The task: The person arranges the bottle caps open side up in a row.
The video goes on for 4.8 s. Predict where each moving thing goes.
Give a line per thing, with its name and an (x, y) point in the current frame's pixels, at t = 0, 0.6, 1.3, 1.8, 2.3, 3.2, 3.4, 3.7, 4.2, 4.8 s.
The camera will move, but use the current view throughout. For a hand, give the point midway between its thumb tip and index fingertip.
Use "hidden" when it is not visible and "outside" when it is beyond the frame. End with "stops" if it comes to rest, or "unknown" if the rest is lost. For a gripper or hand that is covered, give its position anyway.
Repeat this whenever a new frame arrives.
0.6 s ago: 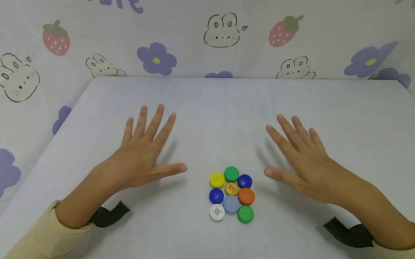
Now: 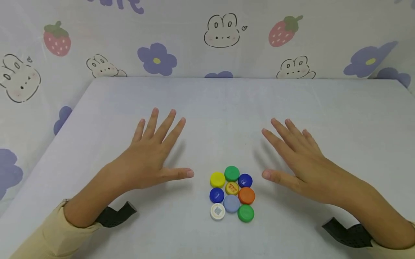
green bottle cap: (231, 173) (231, 173) (231, 173) (231, 172) (229, 156) (212, 136) (206, 136) (203, 136) stops
left hand: (194, 145) (222, 169) (225, 175) (225, 175) (230, 157) (217, 138) (212, 137) (209, 138) (208, 136) (211, 172)
right hand: (261, 152) (242, 171) (236, 173) (236, 172) (233, 154) (221, 139) (218, 138) (211, 138) (211, 136) (224, 170)

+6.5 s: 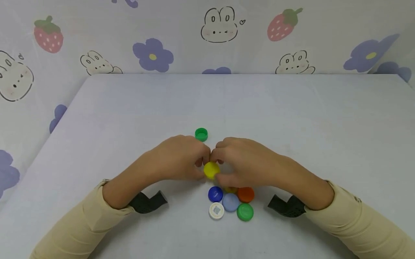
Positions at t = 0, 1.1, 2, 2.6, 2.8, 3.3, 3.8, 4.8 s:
plain yellow bottle cap: (212, 170) (219, 131) (217, 136) stops
left hand: (208, 167) (223, 133) (217, 136) (215, 136) (215, 135) (215, 134) (235, 176) (239, 188)
right hand: (218, 168) (221, 134) (224, 138) (224, 138) (224, 137) (227, 138) (261, 178) (250, 187)

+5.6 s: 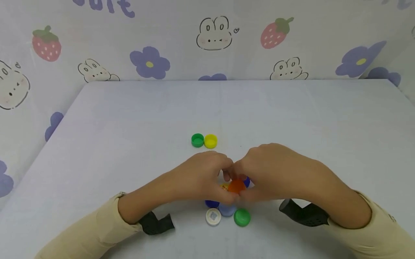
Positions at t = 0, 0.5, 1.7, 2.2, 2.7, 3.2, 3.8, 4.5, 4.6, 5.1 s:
orange bottle cap: (237, 188) (232, 144) (226, 143) stops
left hand: (236, 184) (232, 144) (225, 143) (224, 142) (224, 142) (224, 141) (224, 140) (218, 174) (219, 184) (224, 203)
right hand: (241, 185) (232, 148) (229, 144) (227, 143) (228, 143) (228, 143) (227, 141) (239, 167) (238, 177) (233, 205)

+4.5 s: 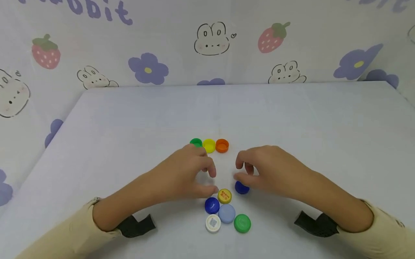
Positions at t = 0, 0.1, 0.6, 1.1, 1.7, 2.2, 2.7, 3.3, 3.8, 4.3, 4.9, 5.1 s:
light blue bottle cap: (226, 214) (226, 214) (226, 214) (227, 213) (228, 212) (225, 186) (227, 185) (223, 178) (227, 177) (233, 163) (236, 149) (236, 147)
left hand: (217, 180) (218, 190) (224, 209) (224, 208) (224, 204) (225, 183) (226, 180) (226, 174) (230, 173) (232, 160) (235, 147) (234, 145)
right hand: (238, 172) (238, 183) (233, 211) (232, 212) (235, 210) (230, 187) (228, 181) (232, 170) (232, 175) (236, 163) (240, 149) (240, 147)

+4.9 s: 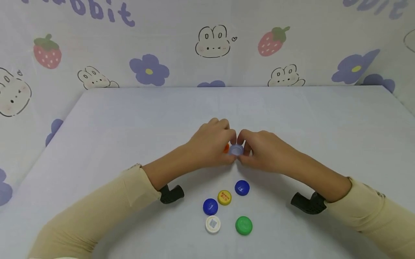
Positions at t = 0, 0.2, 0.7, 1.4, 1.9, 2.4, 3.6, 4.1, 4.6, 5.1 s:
dark blue bottle cap: (242, 188) (242, 188) (242, 188) (242, 188) (242, 188) (242, 188) (245, 180) (246, 153) (250, 154) (255, 157)
left hand: (234, 149) (234, 147) (233, 145) (232, 145) (233, 153) (239, 182) (242, 176) (243, 156) (248, 155) (249, 147)
right hand: (240, 150) (240, 148) (239, 146) (238, 146) (243, 156) (247, 184) (245, 178) (249, 154) (246, 152) (249, 157)

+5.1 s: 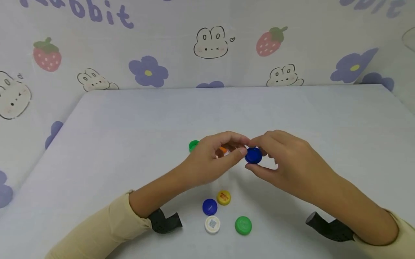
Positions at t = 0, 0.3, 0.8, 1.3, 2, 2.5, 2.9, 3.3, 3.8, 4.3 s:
dark blue bottle cap: (254, 155) (254, 153) (252, 150) (249, 147) stops
left hand: (248, 147) (248, 152) (247, 151) (246, 147) (244, 147) (243, 145) (236, 164) (229, 190) (223, 195) (220, 196)
right hand: (249, 156) (251, 155) (250, 152) (250, 148) (250, 147) (252, 147) (248, 160) (242, 170) (232, 188) (228, 193)

